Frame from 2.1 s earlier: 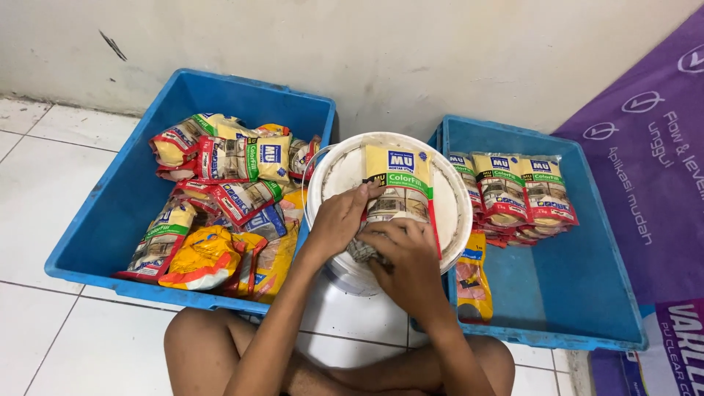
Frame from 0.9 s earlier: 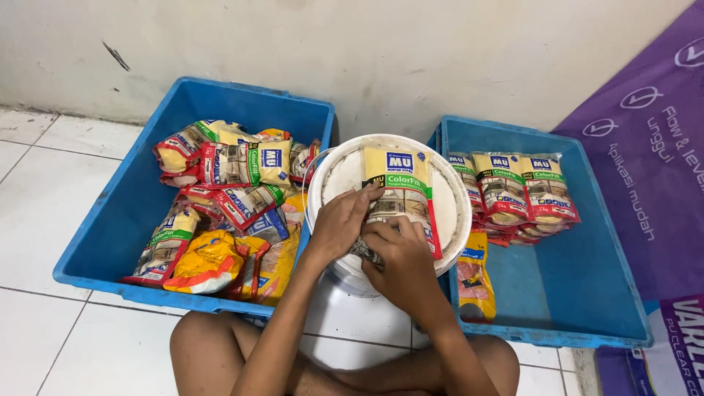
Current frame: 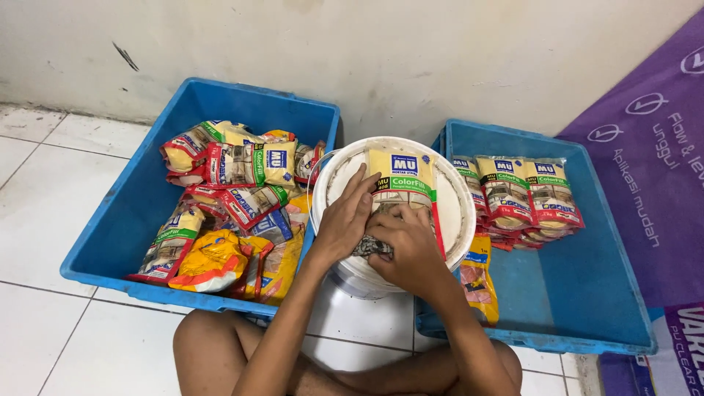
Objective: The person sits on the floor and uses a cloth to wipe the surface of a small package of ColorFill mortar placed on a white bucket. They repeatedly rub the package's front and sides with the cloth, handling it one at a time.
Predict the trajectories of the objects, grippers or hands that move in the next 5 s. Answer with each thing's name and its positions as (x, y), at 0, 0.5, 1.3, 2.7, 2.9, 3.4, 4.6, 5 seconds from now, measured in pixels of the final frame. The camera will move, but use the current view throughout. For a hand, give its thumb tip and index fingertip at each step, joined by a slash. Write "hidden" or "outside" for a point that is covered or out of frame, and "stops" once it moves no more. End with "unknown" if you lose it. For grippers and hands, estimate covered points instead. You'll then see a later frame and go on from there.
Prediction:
grey patterned cloth: (373, 246) (389, 181) (409, 162) (390, 191) (383, 173) (384, 178) (386, 157) (377, 174)
left hand: (369, 192)/(380, 175) (373, 194)/(374, 169) (381, 200)/(378, 179) (376, 192)/(369, 169) (380, 193)/(364, 161) (384, 197)/(369, 164) (402, 235)/(414, 222) (401, 234)/(414, 222)
right hand: (372, 254)/(363, 240) (395, 192)/(387, 173) (414, 176)/(406, 159) (395, 203)/(383, 185) (389, 181)/(379, 166) (384, 185)/(375, 172) (390, 168)/(382, 156) (382, 177)/(371, 168)

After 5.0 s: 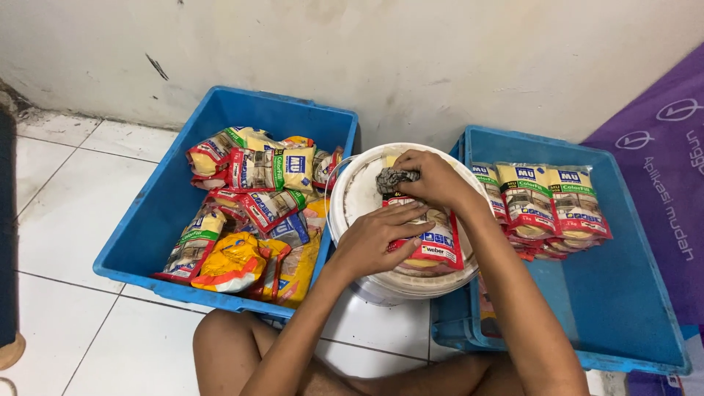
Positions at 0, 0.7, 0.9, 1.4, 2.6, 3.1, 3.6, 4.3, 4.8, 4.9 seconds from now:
grey patterned cloth: (395, 180) (385, 196) (386, 177) (388, 175) (443, 163) (443, 239) (432, 228) (427, 216) stops
yellow and red MU ColorFill package: (421, 216) (422, 217) (421, 218) (421, 218) (421, 221) (420, 224) (420, 230) (420, 223) stops
left hand: (418, 241)/(431, 229) (420, 240)/(431, 232) (419, 241)/(431, 234) (419, 239)/(431, 235) (420, 240)/(429, 237) (416, 234)/(427, 234) (409, 221)/(428, 218) (412, 208)/(417, 208) stops
right hand: (400, 184)/(389, 174) (391, 203)/(382, 190) (392, 184)/(389, 171) (392, 180)/(388, 167) (444, 174)/(448, 168) (442, 255)/(448, 245) (439, 244)/(435, 223) (433, 232)/(432, 212) stops

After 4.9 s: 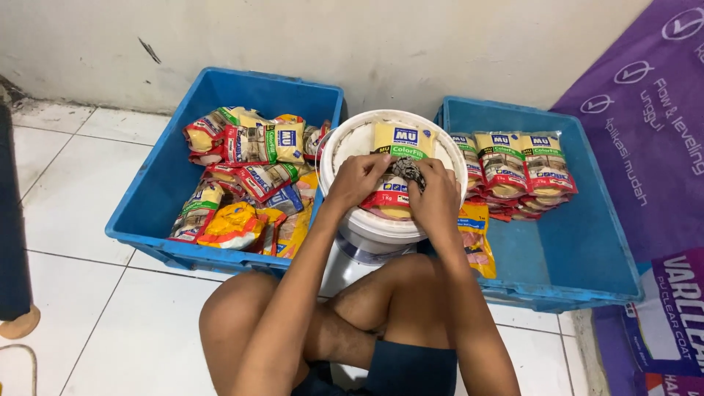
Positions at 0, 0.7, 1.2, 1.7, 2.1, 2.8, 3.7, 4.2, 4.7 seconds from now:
grey patterned cloth: (406, 172) (386, 196) (367, 189) (380, 184) (400, 177) (384, 195) (368, 205) (372, 202) (419, 186)
left hand: (392, 154)/(399, 161) (362, 139)/(403, 152) (353, 132)/(397, 153) (353, 130)/(398, 150) (358, 135)/(397, 152) (363, 138)/(398, 153) (363, 140)/(395, 153) (360, 140)/(394, 155) (368, 147)/(396, 157)
right hand: (413, 185)/(412, 166) (389, 206)/(381, 190) (373, 200)/(372, 187) (383, 195)/(379, 177) (405, 187)/(399, 169) (386, 205)/(378, 189) (367, 215)/(365, 200) (370, 211)/(368, 195) (416, 194)/(416, 181)

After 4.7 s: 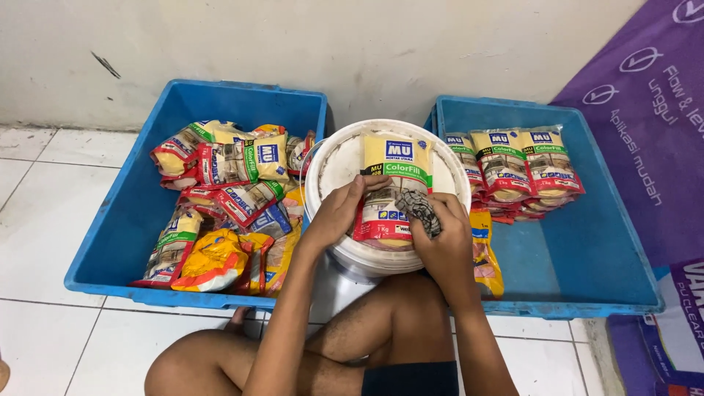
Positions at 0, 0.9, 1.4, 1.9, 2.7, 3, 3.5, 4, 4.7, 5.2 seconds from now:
grey patterned cloth: (419, 210) (432, 197) (434, 196) (436, 210) (424, 246) (353, 250) (415, 233) (374, 230) (393, 147) (385, 152)
left hand: (359, 175)/(391, 179) (368, 180)/(393, 179) (368, 182)/(392, 181) (368, 181)/(392, 181) (371, 185)/(390, 180) (371, 184)/(390, 181) (360, 178)/(388, 180) (359, 173)/(390, 179) (366, 179)/(392, 178) (367, 180)/(394, 179)
right hand: (416, 219)/(415, 205) (430, 204)/(433, 201) (432, 204)/(436, 201) (433, 218)/(434, 218) (419, 255)/(420, 235) (361, 261)/(350, 234) (415, 242)/(414, 217) (378, 248)/(373, 216) (395, 159)/(403, 142) (383, 158)/(381, 150)

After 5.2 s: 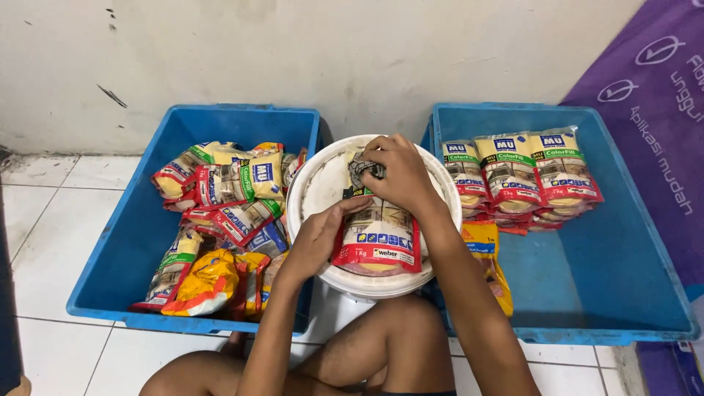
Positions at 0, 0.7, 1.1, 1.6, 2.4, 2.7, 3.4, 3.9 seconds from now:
grey patterned cloth: (366, 169) (363, 168) (359, 182) (358, 194) (393, 225) (397, 222) (411, 217) (422, 213)
yellow and red MU ColorFill package: (380, 212) (377, 216) (377, 214) (378, 213) (378, 207) (377, 207) (385, 197) (381, 204)
left hand: (335, 204)/(370, 200) (332, 203)/(368, 208) (332, 203)/(366, 207) (326, 205)/(364, 212) (343, 197)/(338, 209) (346, 197)/(341, 211) (408, 201)/(401, 199) (403, 182)/(395, 181)
right hand: (364, 176)/(363, 167) (368, 167)/(351, 154) (349, 173)/(343, 174) (358, 185)/(346, 181) (385, 230)/(384, 204) (389, 225)/(389, 200) (397, 234)/(394, 211) (428, 217)/(436, 194)

